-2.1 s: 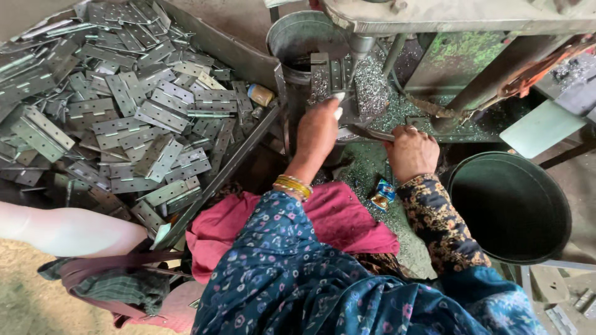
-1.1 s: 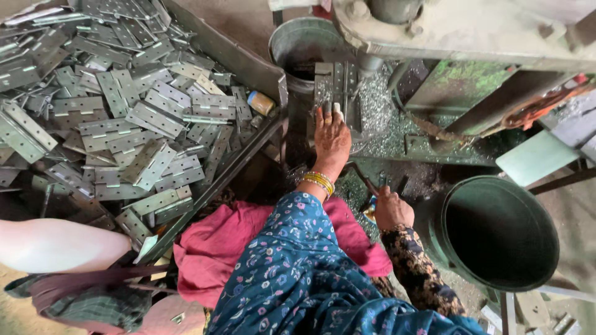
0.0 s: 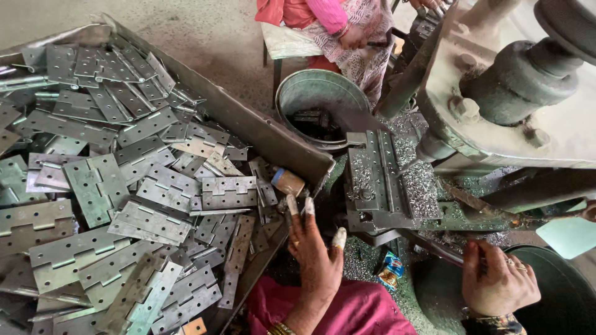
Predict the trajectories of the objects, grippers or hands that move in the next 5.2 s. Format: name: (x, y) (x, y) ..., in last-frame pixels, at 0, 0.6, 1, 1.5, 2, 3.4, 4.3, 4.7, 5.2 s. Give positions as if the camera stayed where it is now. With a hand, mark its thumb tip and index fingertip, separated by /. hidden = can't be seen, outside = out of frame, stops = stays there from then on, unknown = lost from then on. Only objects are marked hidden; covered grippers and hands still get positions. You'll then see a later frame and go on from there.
metal lever handle: (445, 253) (447, 254) (446, 252) (439, 255) (481, 273) (408, 276) (396, 271) (397, 267) (398, 264)
steel hinge with holes: (384, 169) (384, 169) (384, 169) (384, 169) (384, 169) (373, 153) (373, 162) (373, 154) (372, 152)
left hand: (342, 232)/(306, 203) (337, 230)/(302, 196) (368, 198)/(351, 165) (319, 267)/(310, 258) (231, 256)/(222, 214) (361, 193)/(355, 175) (368, 177)/(361, 163) (367, 168)/(361, 149) (369, 164)/(362, 150)
right hand: (475, 245)/(479, 251) (475, 243)/(481, 251) (476, 245)/(483, 248) (434, 254)/(438, 249) outside (408, 279)/(410, 273) (393, 278)/(402, 270) (396, 276)/(406, 271) (392, 272)/(400, 260)

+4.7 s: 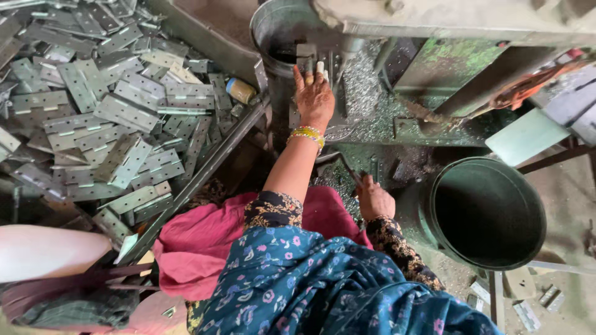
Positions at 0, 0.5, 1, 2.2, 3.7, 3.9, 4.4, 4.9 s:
metal lever handle: (352, 173) (356, 173) (358, 149) (374, 160) (376, 160) (374, 161) (382, 149) (369, 144)
steel hinge with holes: (328, 67) (327, 65) (330, 91) (329, 104) stops
left hand: (327, 84)/(323, 67) (329, 80)/(324, 68) (333, 109)/(338, 97) (306, 140)/(288, 103) (294, 137)/(275, 104) (294, 130)/(273, 104) (290, 120)/(280, 127) (286, 117)/(278, 122)
right hand: (357, 186)/(367, 182) (356, 184)/(365, 175) (372, 133)/(376, 133) (401, 155)/(408, 159) (401, 155)/(408, 161) (401, 154)/(407, 161) (340, 166)/(346, 144) (374, 139)/(388, 128)

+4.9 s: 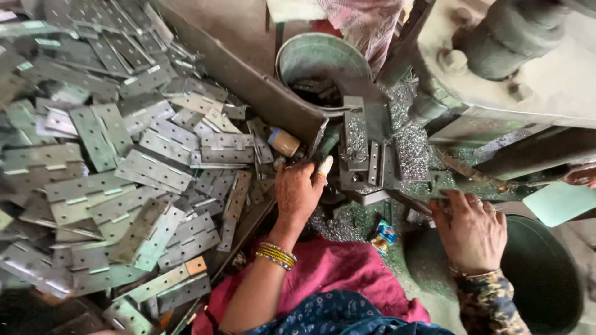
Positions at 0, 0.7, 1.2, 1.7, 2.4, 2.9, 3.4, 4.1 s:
metal lever handle: (424, 208) (403, 213) (399, 213) (386, 222) (383, 228) (386, 220) (392, 227) (397, 210)
steel hinge with holes: (380, 164) (380, 164) (370, 149) (369, 141) (369, 139) (369, 123) (371, 118) (371, 118)
left hand: (326, 170)/(314, 174) (366, 186)/(351, 165) (374, 170)/(361, 155) (364, 161)/(357, 145) (366, 158)/(358, 142) (365, 146)/(358, 129) (349, 159)/(344, 140) (210, 137)/(207, 131)
right hand: (431, 205)/(444, 193) (409, 222)/(419, 218) (407, 221)/(413, 219) (396, 235)/(402, 231) (383, 239)/(392, 232) (386, 233)/(392, 231) (395, 235)/(406, 227) (410, 212)/(416, 213)

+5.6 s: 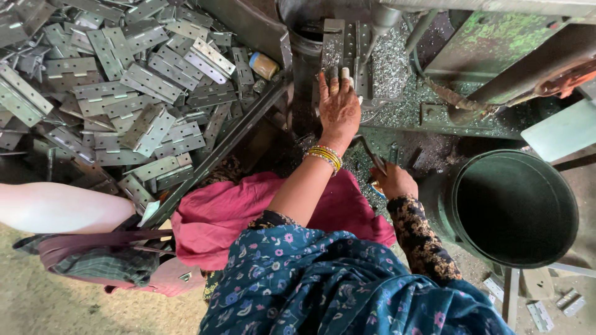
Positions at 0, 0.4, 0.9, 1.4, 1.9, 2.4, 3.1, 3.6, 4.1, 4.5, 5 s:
metal lever handle: (377, 162) (373, 162) (378, 155) (378, 153) (382, 148) (381, 148) (373, 156) (375, 150) (375, 159) stops
steel hinge with holes: (356, 63) (354, 60) (354, 45) (355, 46) (352, 83) (353, 77) (353, 74) (352, 64) (353, 63) (352, 58) (351, 49)
left hand: (360, 97)/(347, 77) (356, 93)/(348, 80) (355, 80)/(351, 70) (356, 66)/(351, 48) (352, 109)/(350, 89) (366, 89)/(355, 80) (358, 96)/(350, 91) (356, 90)/(349, 84) (355, 83)/(348, 71) (354, 84)/(347, 75) (353, 71)/(348, 62)
right hand: (373, 170)/(385, 172) (370, 171)/(378, 174) (373, 168)/(384, 171) (374, 167)/(385, 169) (390, 139)/(397, 137) (385, 142)/(392, 141) (374, 159)/(385, 171) (372, 162)/(388, 171) (369, 163)/(385, 171) (367, 166)/(376, 172) (368, 169)/(380, 174)

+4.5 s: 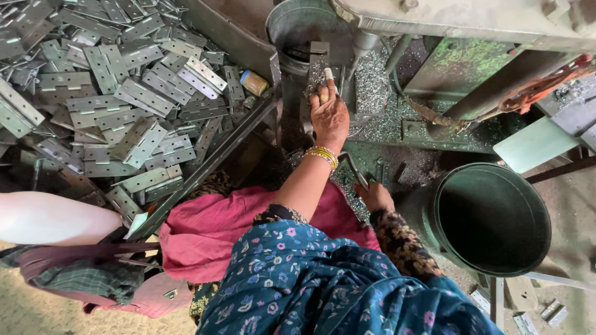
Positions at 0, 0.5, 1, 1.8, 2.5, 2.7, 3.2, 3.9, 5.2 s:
metal lever handle: (359, 175) (360, 177) (362, 174) (367, 160) (379, 143) stops
steel hinge with holes: (337, 79) (336, 71) stops
left hand: (340, 102)/(333, 94) (338, 91)/(333, 82) (341, 86)/(333, 78) (266, 107)/(261, 91) (226, 145)/(215, 136) (218, 182)/(209, 173) (214, 184)/(203, 175) (202, 195)/(197, 183) (201, 225)/(198, 215)
right hand: (353, 180)/(363, 186) (354, 183)/(366, 188) (357, 181)/(371, 187) (360, 173)/(372, 159) (325, 211)/(324, 199) (348, 226)/(349, 216) (352, 259)/(364, 237) (253, 291)/(251, 281) (251, 289)/(242, 281)

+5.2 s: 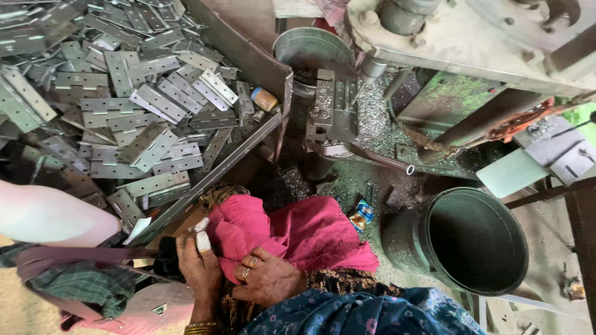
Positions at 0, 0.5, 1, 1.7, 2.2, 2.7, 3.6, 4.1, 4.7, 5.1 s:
pink cloth: (289, 237) (289, 237) (289, 237) (289, 237) (282, 240) (287, 219) (309, 178) (291, 176) (288, 247) (293, 239)
metal lever handle: (384, 160) (384, 160) (384, 160) (366, 158) (380, 160) stops
left hand: (202, 235)/(198, 225) (203, 236)/(204, 228) (196, 232)/(192, 228) (176, 258)/(167, 249) (243, 232)/(226, 212) (258, 221)/(258, 196) (255, 126)/(253, 108) (231, 120)/(224, 103) (178, 298)/(176, 282) (261, 224)/(247, 206)
right hand: (251, 302)/(242, 294) (249, 298)/(242, 293) (243, 283)/(233, 265) (366, 168)/(374, 160) (286, 278)/(284, 262) (299, 226)/(302, 207) (363, 212)/(366, 195) (343, 207)/(342, 195) (359, 260)/(359, 252) (348, 271)/(347, 257)

